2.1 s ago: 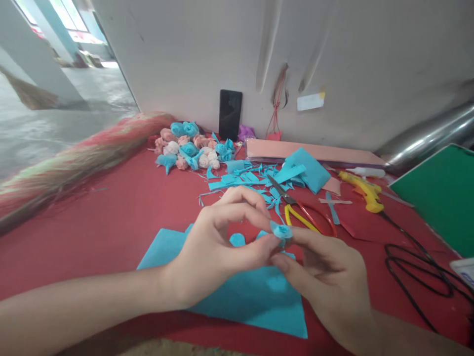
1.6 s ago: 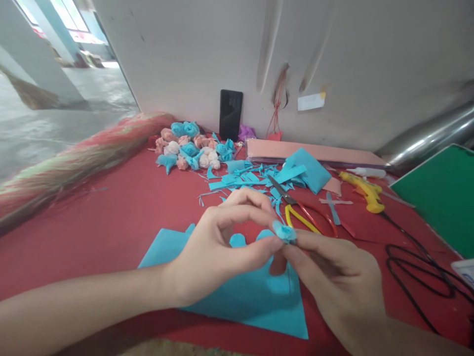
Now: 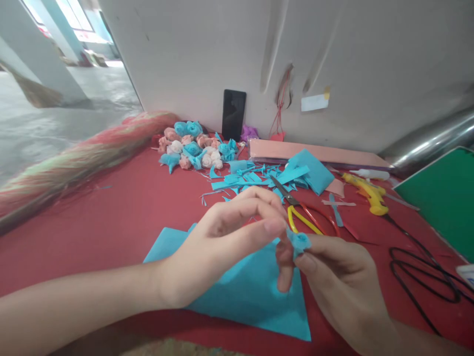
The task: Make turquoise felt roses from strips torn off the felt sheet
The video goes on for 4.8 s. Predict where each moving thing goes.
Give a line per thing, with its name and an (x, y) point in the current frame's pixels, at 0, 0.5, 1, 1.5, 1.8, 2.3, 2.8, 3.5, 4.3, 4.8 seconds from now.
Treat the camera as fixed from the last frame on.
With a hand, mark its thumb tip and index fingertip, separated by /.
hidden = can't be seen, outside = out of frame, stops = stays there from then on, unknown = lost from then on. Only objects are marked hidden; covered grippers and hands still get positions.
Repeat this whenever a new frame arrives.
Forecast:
turquoise felt rose: (299, 242) (295, 245) (299, 241) (296, 244) (292, 245) (281, 248) (276, 257) (275, 250) (271, 246) (263, 250)
left hand: (289, 224)/(292, 258) (289, 231)/(279, 262) (296, 251)/(294, 247) (298, 258)/(295, 257) (294, 261)/(294, 260) (274, 251)/(285, 252) (268, 255)/(284, 260) (267, 255)/(284, 256) (269, 250)/(281, 255) (260, 257)/(275, 264)
right hand: (291, 256)/(279, 261) (282, 255)/(273, 287) (290, 254)/(272, 273) (280, 256)/(280, 296) (283, 257)/(278, 293) (286, 259)/(270, 260) (287, 255)/(276, 266) (286, 251)/(281, 270) (290, 245)/(289, 285) (279, 253)/(271, 272)

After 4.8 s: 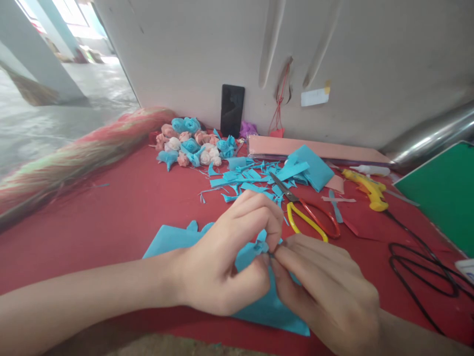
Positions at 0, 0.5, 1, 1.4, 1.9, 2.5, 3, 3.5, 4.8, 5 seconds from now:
turquoise felt rose: (261, 247) (263, 248) (262, 243) (257, 242) (285, 227) (288, 241) (301, 236) (303, 230) (305, 242) (308, 250)
left hand: (258, 254)/(274, 261) (255, 259)/(273, 262) (256, 250)/(269, 253) (258, 249)/(266, 250) (283, 234)/(295, 231) (293, 246)/(307, 248) (298, 259)/(298, 227) (297, 233)/(287, 253) (296, 242)/(294, 263) (301, 248)/(294, 268)
right hand: (278, 250)/(269, 269) (287, 256)/(281, 286) (278, 251)/(274, 274) (272, 251)/(264, 263) (274, 239)/(259, 260) (269, 251)/(255, 285) (282, 243)/(264, 256) (283, 239)/(280, 232) (287, 236)/(273, 240) (289, 240)/(275, 241)

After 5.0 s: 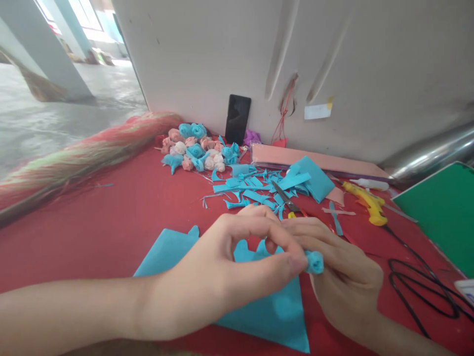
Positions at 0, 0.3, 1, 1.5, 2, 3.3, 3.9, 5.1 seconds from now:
turquoise felt rose: (314, 262) (316, 270) (306, 256) (299, 247) (299, 245) (299, 250) (304, 258) (309, 265)
left hand: (307, 260)/(301, 280) (307, 261)/(299, 278) (281, 239)/(297, 248) (280, 245)/(287, 259) (285, 260)/(289, 259) (295, 251)/(333, 272) (295, 246)/(325, 268) (301, 248)/(324, 267)
right hand: (294, 251)/(280, 251) (300, 257)/(286, 249) (287, 254)/(282, 269) (278, 259)/(274, 277) (285, 252)/(276, 267) (279, 264)/(264, 258) (293, 278)/(286, 291) (297, 273)/(282, 326)

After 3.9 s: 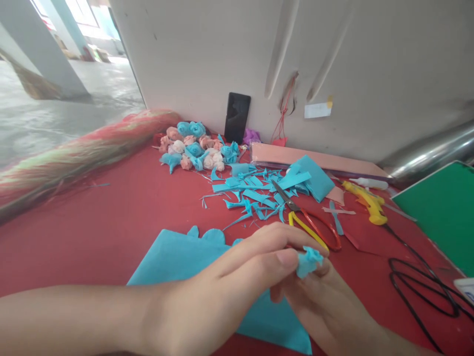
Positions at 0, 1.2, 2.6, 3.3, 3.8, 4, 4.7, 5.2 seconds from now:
turquoise felt rose: (310, 261) (316, 269) (308, 236) (306, 250) (311, 256) (310, 253) (288, 244) (286, 252)
left hand: (299, 248)/(329, 270) (306, 251)/(330, 270) (289, 230)/(290, 261) (300, 244)/(295, 262) (287, 236)/(300, 263) (288, 238)/(301, 255) (292, 248)/(283, 248) (291, 257)/(282, 255)
right hand: (299, 282)/(292, 296) (304, 278)/(288, 334) (301, 240)/(291, 226) (304, 246)/(293, 229) (308, 249)/(291, 235) (306, 247)/(290, 236) (297, 247)/(284, 250) (299, 257)/(287, 268)

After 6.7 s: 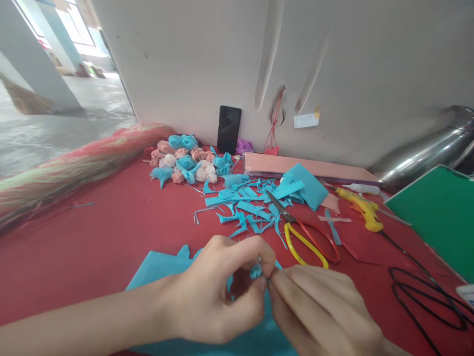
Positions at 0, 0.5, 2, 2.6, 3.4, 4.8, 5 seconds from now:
turquoise felt rose: (256, 270) (256, 268) (299, 304) (303, 317) (299, 354) (243, 270) (245, 270)
left hand: (256, 285)/(266, 286) (247, 270)/(262, 280) (293, 309)/(315, 289) (308, 334)/(321, 293) unknown
right hand: (280, 281)/(269, 290) (278, 274)/(266, 293) (281, 301)/(253, 320) (282, 317)/(250, 334) (288, 327)/(268, 328) (255, 269)/(240, 265) (256, 269)/(242, 265)

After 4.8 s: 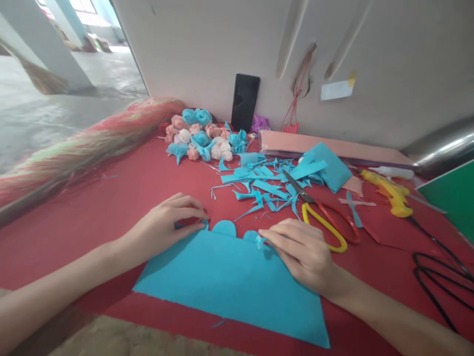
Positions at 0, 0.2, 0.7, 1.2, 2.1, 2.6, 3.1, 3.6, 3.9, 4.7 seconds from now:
turquoise felt rose: (261, 241) (262, 242) (262, 243) (267, 231) (271, 221) (270, 221) (271, 221) (284, 215) (325, 241) (307, 250)
turquoise felt petal: (204, 224) (204, 226) (204, 225) (204, 225) (256, 238) (255, 239) (255, 234) (258, 228) (281, 216) (288, 238)
left hand: (203, 223)/(207, 223) (205, 223)/(206, 225) (203, 223)/(204, 227) (201, 224)/(206, 225) (254, 239)/(255, 241) (248, 235)/(257, 239) (249, 226)/(256, 232) (249, 219)/(256, 222) (264, 201)/(286, 222) (288, 251)/(313, 259)
right hand: (272, 242)/(258, 237) (273, 241)/(259, 237) (273, 242)/(259, 239) (276, 232)/(265, 230) (280, 224)/(267, 221) (280, 224)/(268, 222) (280, 224)/(268, 222) (291, 219)/(278, 219) (323, 237)/(308, 241) (298, 253)/(292, 285)

